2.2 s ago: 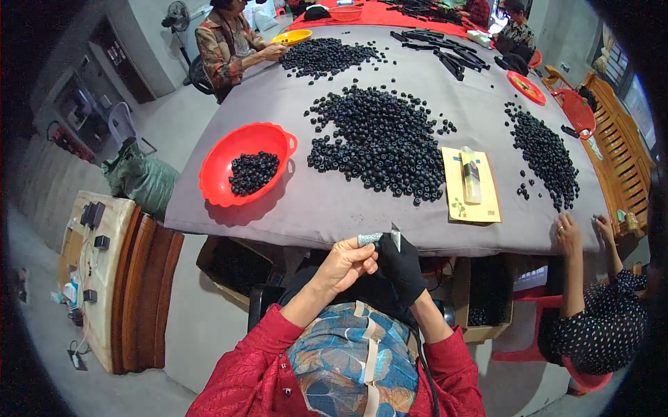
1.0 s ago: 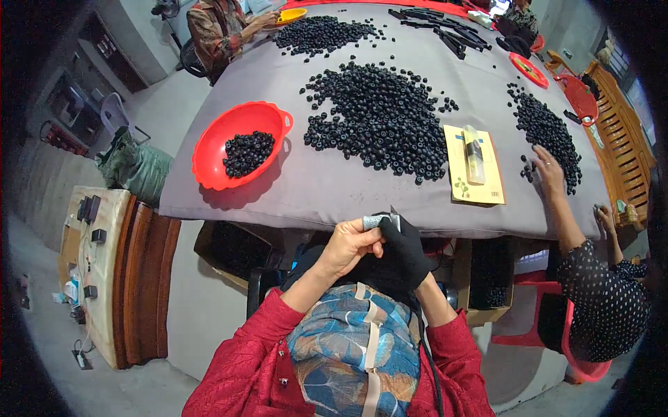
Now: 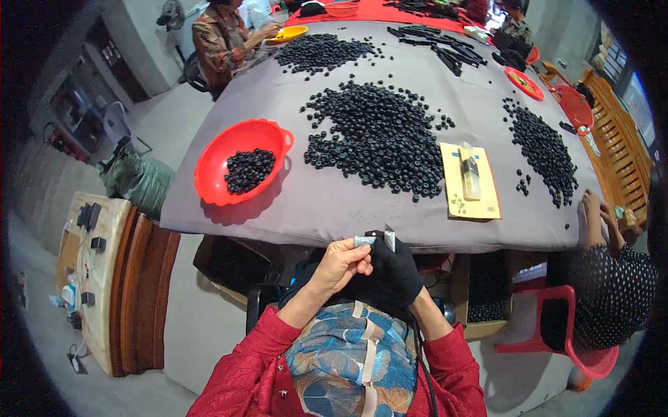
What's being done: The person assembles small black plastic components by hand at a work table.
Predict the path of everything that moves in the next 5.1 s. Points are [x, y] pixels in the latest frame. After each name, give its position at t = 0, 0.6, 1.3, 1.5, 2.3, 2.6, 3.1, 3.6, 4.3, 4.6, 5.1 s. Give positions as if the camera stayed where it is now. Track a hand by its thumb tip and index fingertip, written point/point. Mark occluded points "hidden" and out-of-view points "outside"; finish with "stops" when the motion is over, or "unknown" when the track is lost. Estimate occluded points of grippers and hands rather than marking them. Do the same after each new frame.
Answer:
small tape-wrapped trimming knife: [390, 240] [402, 232] [402, 232] [402, 233] [403, 232] [398, 234] [395, 238] [390, 239] [398, 241] [399, 239] [370, 254]
small black plastic ring: hidden hidden hidden hidden hidden [381, 243] [374, 245] [372, 249] [375, 251] [369, 248] [360, 246]
left hand: [366, 245]/[368, 253] [258, 164]/[256, 155] [348, 171]/[340, 166] [343, 173]/[340, 168] [370, 218]/[371, 216] [381, 248]/[382, 245] [374, 252]/[378, 243] [374, 254]/[377, 245] [375, 255]/[380, 247] [366, 253]/[373, 246] [358, 251]/[365, 240]
right hand: [374, 243]/[367, 246] [384, 239]/[382, 233] [384, 238]/[383, 234] [384, 239]/[384, 236] [389, 236]/[386, 237] [377, 248]/[377, 239] [375, 256]/[375, 256] [369, 265]/[369, 248] [379, 252]/[377, 253] [386, 241]/[381, 245] [367, 273]/[368, 249]

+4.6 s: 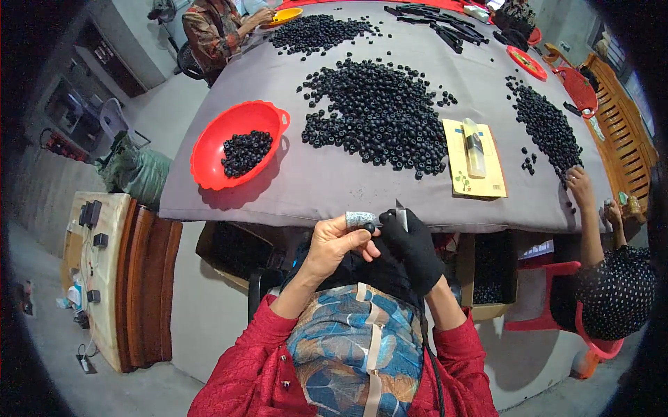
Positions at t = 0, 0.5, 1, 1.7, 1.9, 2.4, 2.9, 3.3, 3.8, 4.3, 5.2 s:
small tape-wrapped trimming knife: [402, 217] [372, 233] [371, 232] [370, 232] [368, 232] [368, 232] [368, 232] [371, 230] [387, 219] stops
right hand: [388, 220]/[383, 223] [369, 253]/[369, 228] [369, 254]/[371, 227] [367, 257]/[369, 228] [366, 259]/[368, 228] [365, 260]/[365, 232] [366, 258]/[363, 234] [366, 257]/[368, 233] [365, 253]/[373, 231] [374, 231]/[373, 231] [370, 235]/[371, 234]

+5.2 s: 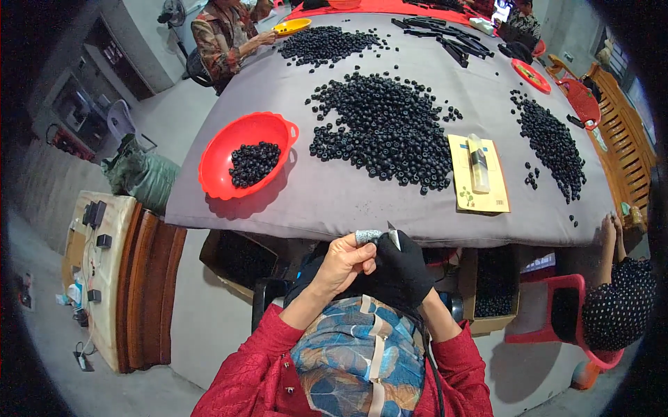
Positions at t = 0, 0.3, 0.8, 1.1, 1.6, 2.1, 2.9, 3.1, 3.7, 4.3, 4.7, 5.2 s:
small tape-wrapped trimming knife: [394, 238] [393, 237] [394, 238] [394, 237] [394, 238] [401, 234] [406, 230] [396, 234] [398, 233] [399, 234] [402, 232] [404, 236]
left hand: [373, 245]/[376, 244] [372, 245]/[377, 244] [371, 245]/[375, 245] [373, 245]/[376, 244] [370, 247]/[373, 246] [369, 244]/[374, 239] [276, 175]/[273, 165] [252, 154]/[247, 143] [376, 175]/[365, 171] [373, 177]/[367, 175] [371, 204]/[371, 204] [380, 231]/[380, 238]
right hand: [375, 249]/[376, 248] [377, 247]/[377, 246] [369, 270]/[377, 246] [373, 259]/[378, 247] [377, 248]/[378, 249] [380, 247]/[386, 251] [388, 235]/[389, 237] [381, 238]/[383, 242] [382, 248]/[385, 237] [384, 243]/[386, 239] [390, 233]/[389, 234] [389, 236]/[388, 227]

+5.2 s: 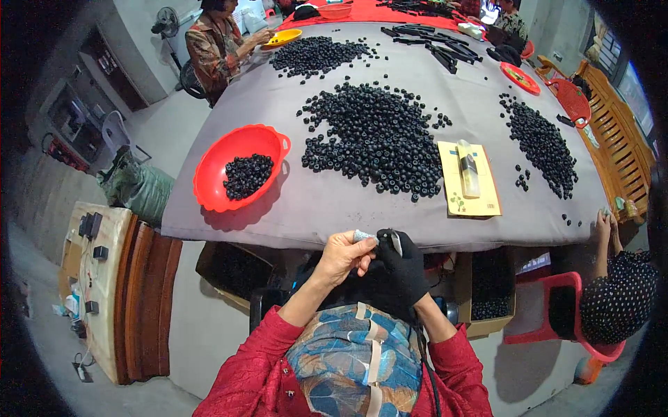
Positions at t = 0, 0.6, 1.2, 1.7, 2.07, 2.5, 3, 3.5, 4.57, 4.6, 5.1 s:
small tape-wrapped trimming knife: [397, 243] [392, 243] [385, 245] [375, 251] [375, 254] [368, 257] [367, 256] [367, 255] [366, 257] [368, 257] [381, 245]
small black plastic ring: [377, 242] [376, 243] [366, 246] [361, 244] [360, 248] [358, 248] [357, 248] [356, 248] [355, 254] [356, 254] [365, 250]
left hand: [373, 239]/[373, 246] [370, 242]/[370, 245] [368, 254]/[373, 244] [360, 251]/[366, 240] [359, 254]/[362, 245] [357, 254]/[363, 241] [358, 252]/[364, 240] [358, 252]/[364, 241] [358, 259]/[364, 248] [358, 259]/[364, 249] [365, 255]/[370, 245]
right hand: [382, 243]/[381, 235] [378, 249]/[380, 235] [372, 270]/[378, 247] [369, 273]/[369, 251] [369, 274]/[371, 250] [368, 273]/[371, 249] [367, 273]/[369, 249] [365, 274]/[365, 251] [364, 279]/[362, 257] [364, 279]/[362, 257] [364, 274]/[369, 253]

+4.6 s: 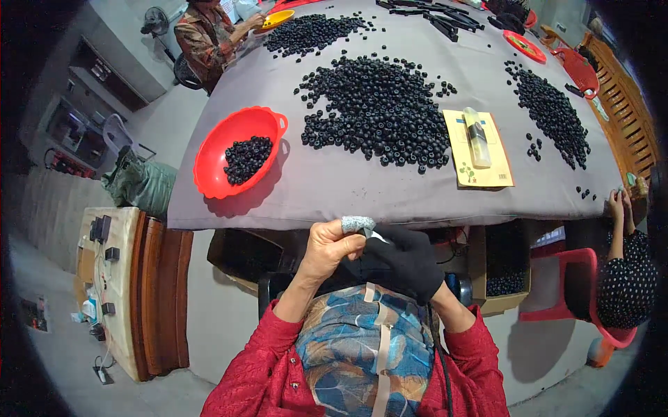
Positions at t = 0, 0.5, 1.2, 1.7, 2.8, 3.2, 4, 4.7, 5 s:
small tape-wrapped trimming knife: [374, 236] [387, 222] [394, 220] [387, 223] [395, 220] [391, 220] [404, 218] stops
left hand: [364, 238]/[369, 226] [370, 233]/[376, 222] [369, 233]/[374, 226] [249, 154]/[248, 144] [367, 156]/[364, 151] [366, 163]/[362, 158] [379, 219]/[382, 228] [383, 230]/[385, 233] [382, 230]/[384, 234]
right hand: [370, 259]/[367, 235] [370, 253]/[375, 231] [372, 246]/[375, 234] [375, 231]/[377, 227] [382, 227]/[385, 226] [379, 228]/[382, 226] [390, 220]/[389, 209] [387, 221]/[382, 220] [389, 222]/[382, 219]

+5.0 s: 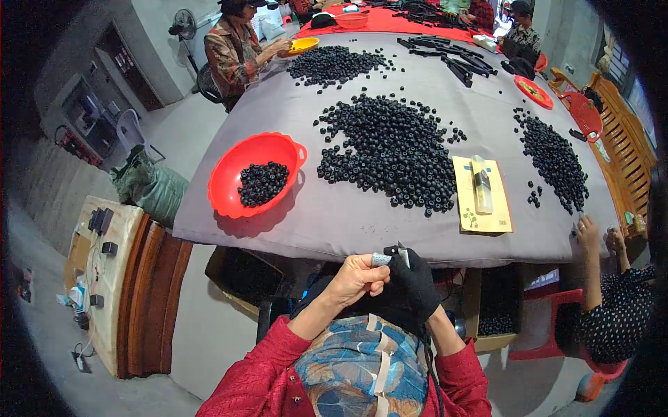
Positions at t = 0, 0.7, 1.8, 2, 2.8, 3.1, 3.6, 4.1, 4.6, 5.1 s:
small tape-wrapped trimming knife: [404, 256] [395, 266] [386, 266] [387, 266] [386, 266] [386, 265] [385, 264] [389, 257] [404, 256] [406, 255]
left hand: [387, 266]/[388, 270] [376, 258]/[384, 252] [375, 258]/[384, 253] [376, 259]/[384, 254] [375, 260]/[385, 255] [376, 260]/[386, 256] [376, 260]/[385, 255] [378, 259]/[387, 255] [384, 260]/[392, 262] [375, 256]/[381, 260]
right hand: [394, 259]/[387, 256] [387, 287]/[390, 265] [383, 288]/[385, 267] [384, 288]/[386, 265] [384, 289]/[383, 268] [382, 292]/[381, 269] [379, 291]/[381, 268] [381, 287]/[386, 261] [381, 287]/[388, 262] [393, 259]/[389, 263]

